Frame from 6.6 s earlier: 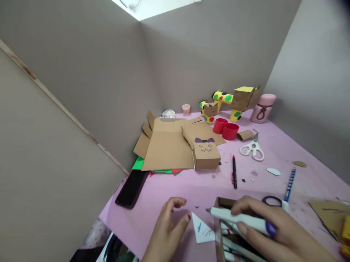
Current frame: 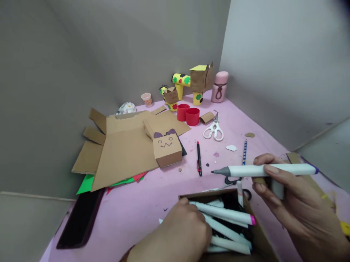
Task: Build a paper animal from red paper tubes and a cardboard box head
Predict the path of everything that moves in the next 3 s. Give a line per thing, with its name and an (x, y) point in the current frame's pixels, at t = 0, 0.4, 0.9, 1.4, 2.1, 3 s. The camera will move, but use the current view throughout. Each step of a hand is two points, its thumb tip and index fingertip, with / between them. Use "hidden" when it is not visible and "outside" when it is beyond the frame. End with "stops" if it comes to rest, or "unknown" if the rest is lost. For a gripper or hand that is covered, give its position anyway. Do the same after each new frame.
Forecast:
white marker with purple end: (265, 171) (281, 161) (290, 163) (296, 163) (291, 159) (269, 151)
grey marker cap: (277, 189) (295, 179) (305, 182) (310, 181) (303, 178) (272, 166)
white marker with pink end: (223, 213) (227, 213) (220, 204) (222, 198) (215, 201) (215, 204)
right hand: (260, 168)/(260, 165) (281, 156)/(277, 154) (295, 158)/(287, 157) (297, 158)/(290, 157) (291, 156)/(285, 154) (261, 143)/(260, 150)

